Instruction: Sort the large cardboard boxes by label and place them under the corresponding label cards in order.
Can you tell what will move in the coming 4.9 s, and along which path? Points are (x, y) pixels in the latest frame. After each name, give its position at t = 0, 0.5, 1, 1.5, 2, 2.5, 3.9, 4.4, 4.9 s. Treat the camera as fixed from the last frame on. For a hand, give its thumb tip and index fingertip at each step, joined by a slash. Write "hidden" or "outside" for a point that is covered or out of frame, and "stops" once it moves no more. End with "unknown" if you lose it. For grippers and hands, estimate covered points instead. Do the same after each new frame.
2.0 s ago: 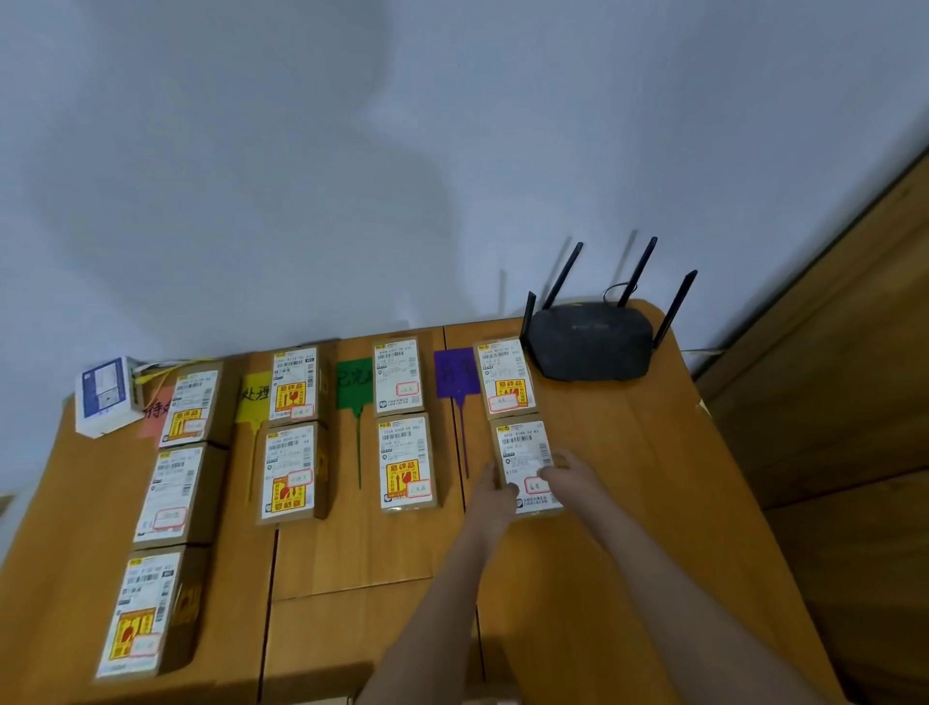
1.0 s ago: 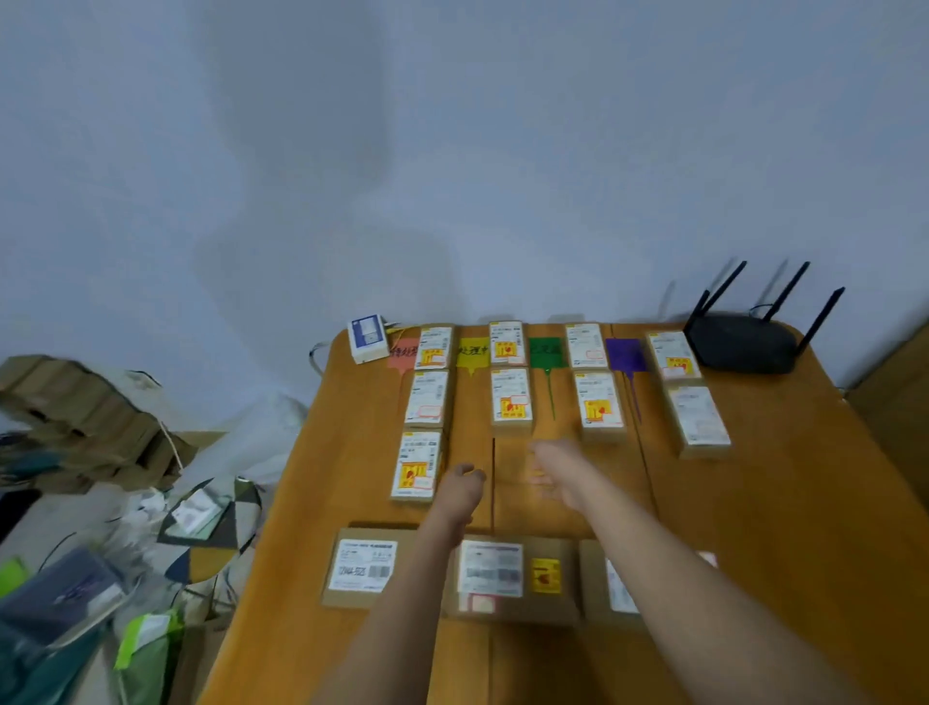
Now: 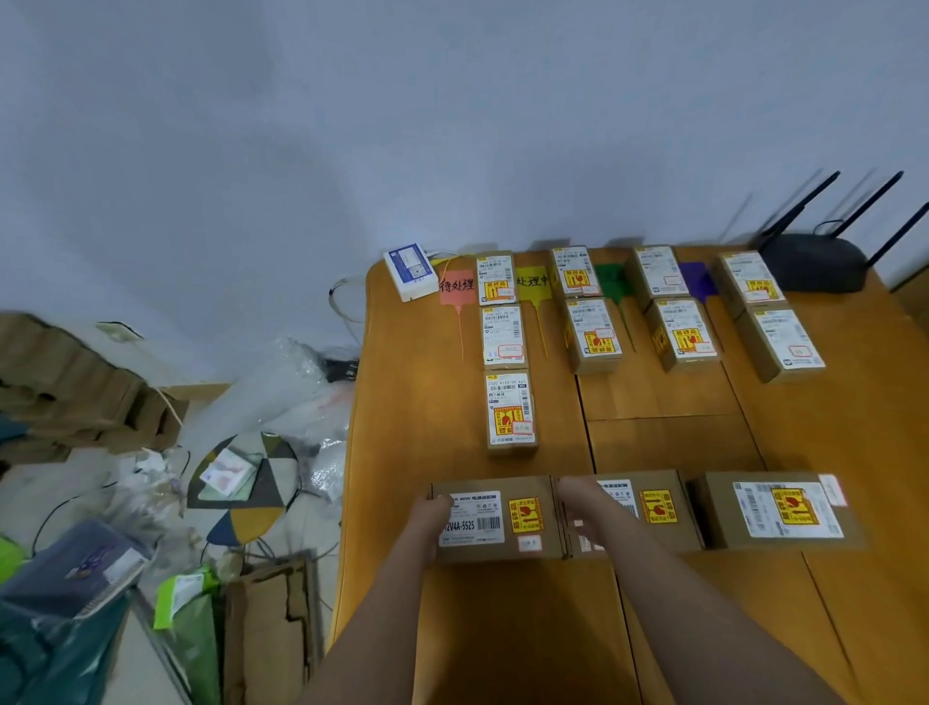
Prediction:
flat cardboard box with 12V4A label: (493, 519) (489, 509) (499, 471) (625, 417) (776, 404) (785, 384) (623, 400) (597, 397) (590, 394)
left hand: (449, 502)/(447, 501) (441, 504)/(423, 488) (442, 473)/(429, 461) (563, 418)/(540, 409) (740, 409)/(711, 415) (742, 379)/(713, 387) (596, 407)/(585, 401) (580, 411)/(564, 398) (573, 410)/(559, 395)
right hand: (553, 489)/(546, 498) (553, 489)/(550, 497) (564, 453)/(553, 465) (721, 418)/(706, 404) (883, 399)/(854, 396) (885, 377)/(875, 376) (682, 391)/(682, 389) (644, 394)/(648, 387) (643, 397)/(646, 386)

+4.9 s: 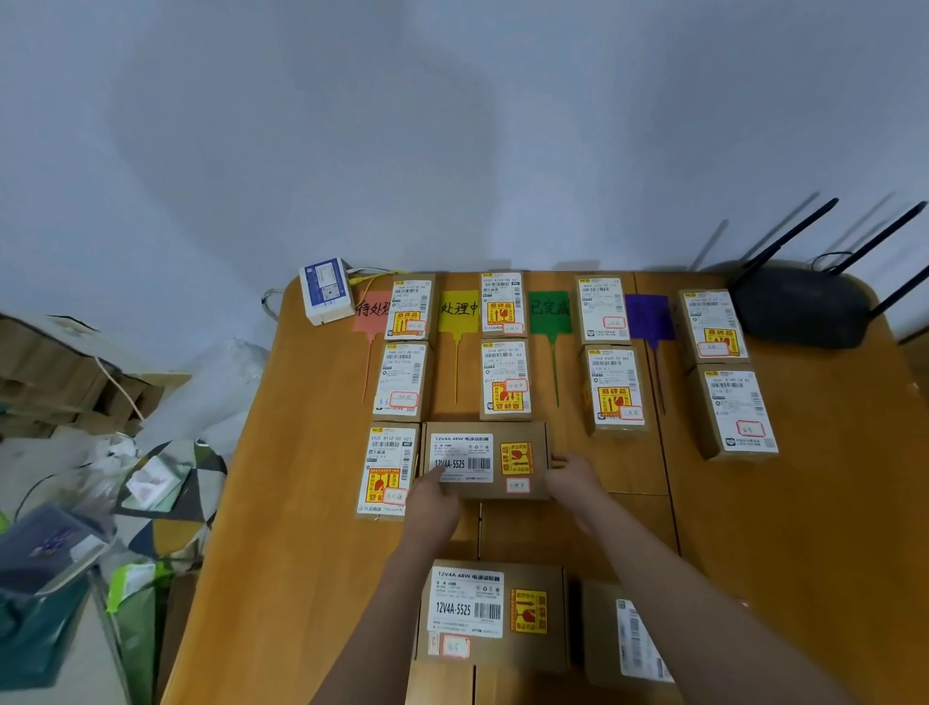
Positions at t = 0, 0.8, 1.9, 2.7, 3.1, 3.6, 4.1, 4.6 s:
flat cardboard box with 12V4A label: (493, 615) (494, 612) (658, 553) (796, 515) (795, 505) stops
cardboard box with fragile sticker on white label: (646, 637) (646, 637) (646, 637) (646, 637) (646, 637) (646, 637) (638, 589) (512, 538)
left hand: (446, 487)/(442, 462) (448, 583)/(418, 560) (564, 579)/(554, 557) (789, 527)/(782, 519) (773, 508)/(750, 496) (667, 560)/(630, 538) (610, 626)/(572, 589) (472, 565)/(430, 499)
right hand: (535, 477)/(551, 457) (549, 582)/(555, 575) (762, 598)/(766, 572) (875, 543)/(864, 530) (865, 521)/(865, 512) (834, 561)/(818, 548) (740, 639)/(732, 613) (546, 623)/(570, 534)

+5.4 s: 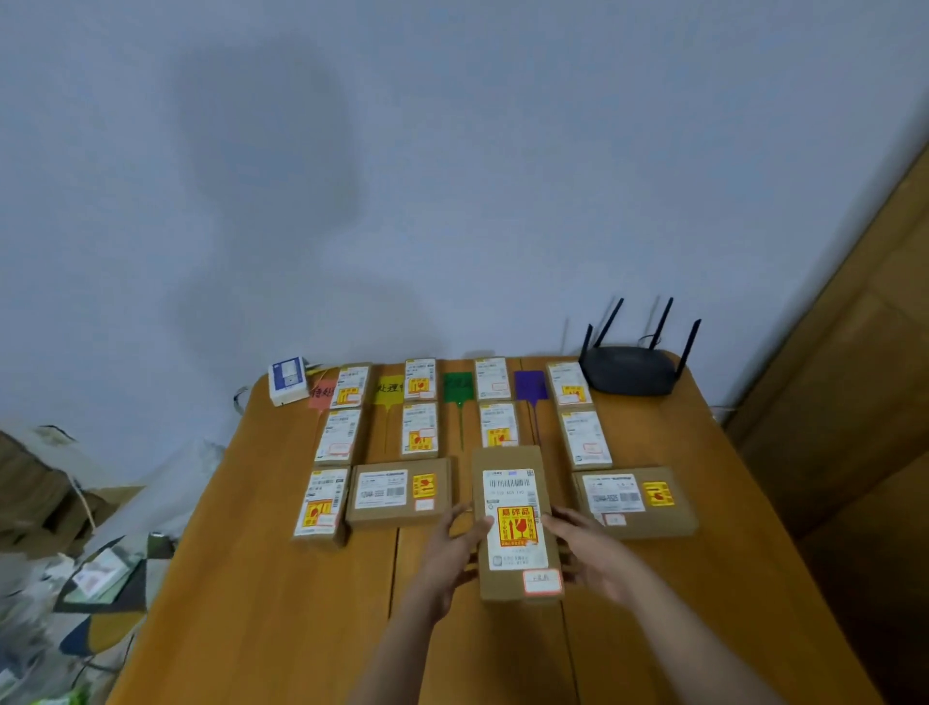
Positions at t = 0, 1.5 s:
cardboard box with fragile sticker on white label: (515, 522) (506, 504)
left hand: (495, 524)/(478, 506) (492, 468)/(479, 475)
right hand: (537, 524)/(542, 514) (518, 478)/(518, 482)

